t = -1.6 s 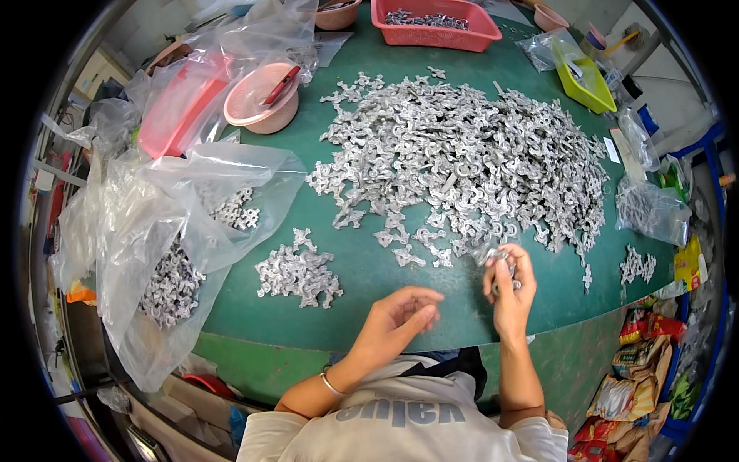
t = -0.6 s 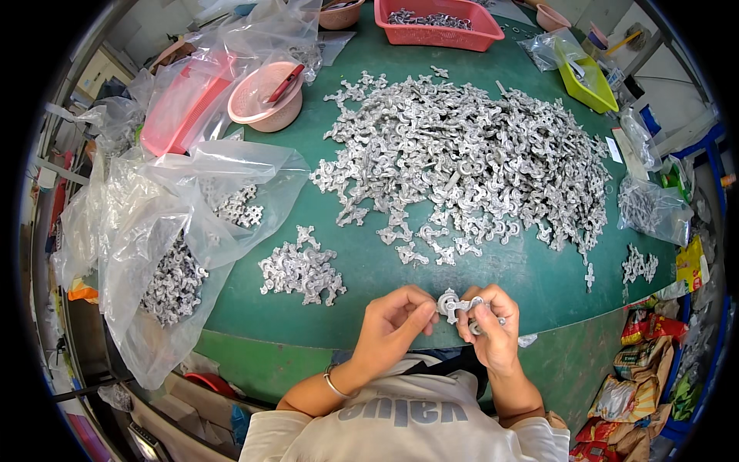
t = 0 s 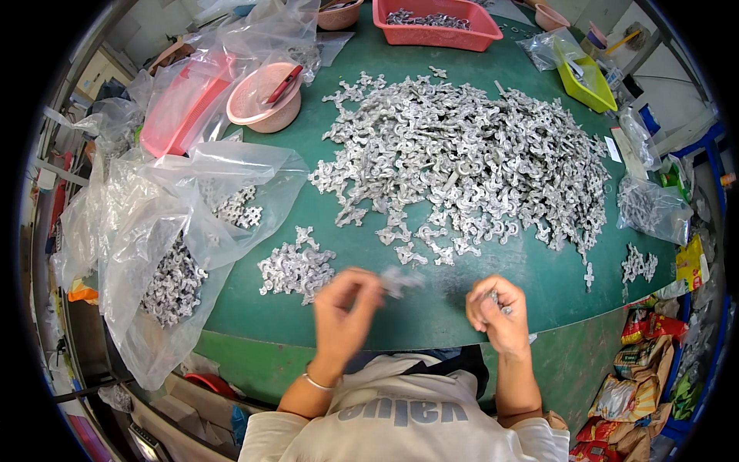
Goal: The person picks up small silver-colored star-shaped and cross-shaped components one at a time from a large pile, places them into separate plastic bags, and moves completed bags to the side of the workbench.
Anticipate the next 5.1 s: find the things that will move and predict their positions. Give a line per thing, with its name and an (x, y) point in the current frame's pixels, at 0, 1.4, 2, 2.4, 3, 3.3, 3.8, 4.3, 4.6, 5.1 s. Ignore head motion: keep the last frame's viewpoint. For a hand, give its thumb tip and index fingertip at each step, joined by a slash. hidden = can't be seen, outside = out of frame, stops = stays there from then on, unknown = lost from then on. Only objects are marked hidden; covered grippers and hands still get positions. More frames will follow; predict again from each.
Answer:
silver cross-shaped component: (465, 246) (451, 307) (454, 312) hidden hidden hidden hidden hidden hidden hidden
silver cross-shaped component: (443, 255) (443, 255) (443, 255) (443, 255) (444, 271) (453, 301) (457, 314) (455, 314) (457, 314) (461, 318)
bunch of silver components: (497, 304) (494, 317) (486, 320) (489, 297) (481, 289) (497, 313) (494, 318) (487, 322) stops
left hand: (374, 286)/(379, 291) (427, 312)/(435, 294) (431, 313)/(435, 316) (436, 323)/(444, 314) (423, 310)/(429, 291) (425, 314)/(430, 295) (429, 321)/(433, 310) (426, 316)/(431, 319) (426, 317)/(434, 317) (429, 323)/(436, 322)
right hand: (475, 297)/(472, 295) (465, 319)/(467, 304) (478, 303)/(470, 309) (498, 264)/(489, 264) (462, 280)/(467, 278) (466, 306)/(472, 300) (469, 311)/(473, 309) (476, 305)/(475, 311) stops

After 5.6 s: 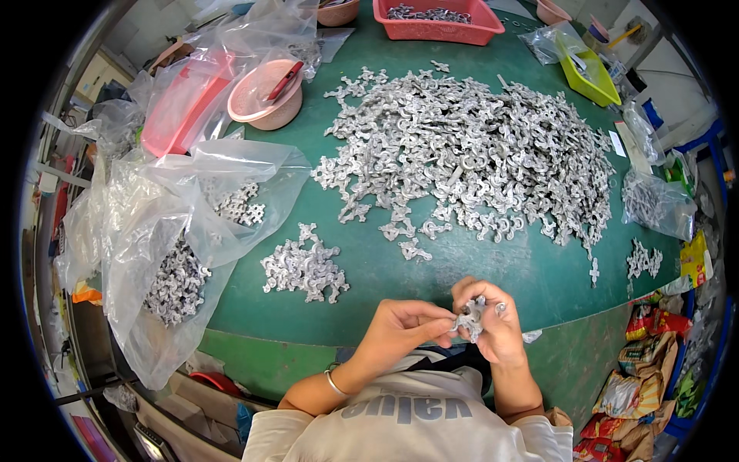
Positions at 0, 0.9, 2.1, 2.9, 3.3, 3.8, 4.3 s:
silver cross-shaped component: (413, 249) (459, 303) (461, 315) (467, 316) stops
bunch of silver components: (484, 310) (484, 307) (498, 318) (503, 320) stops
left hand: (445, 326)/(451, 319) (441, 313)/(450, 299) (437, 316)/(447, 307) (441, 315)/(452, 307) stops
right hand: (485, 300)/(467, 302) (462, 304)/(461, 281) (470, 319)/(477, 309) (474, 323)/(482, 310) stops

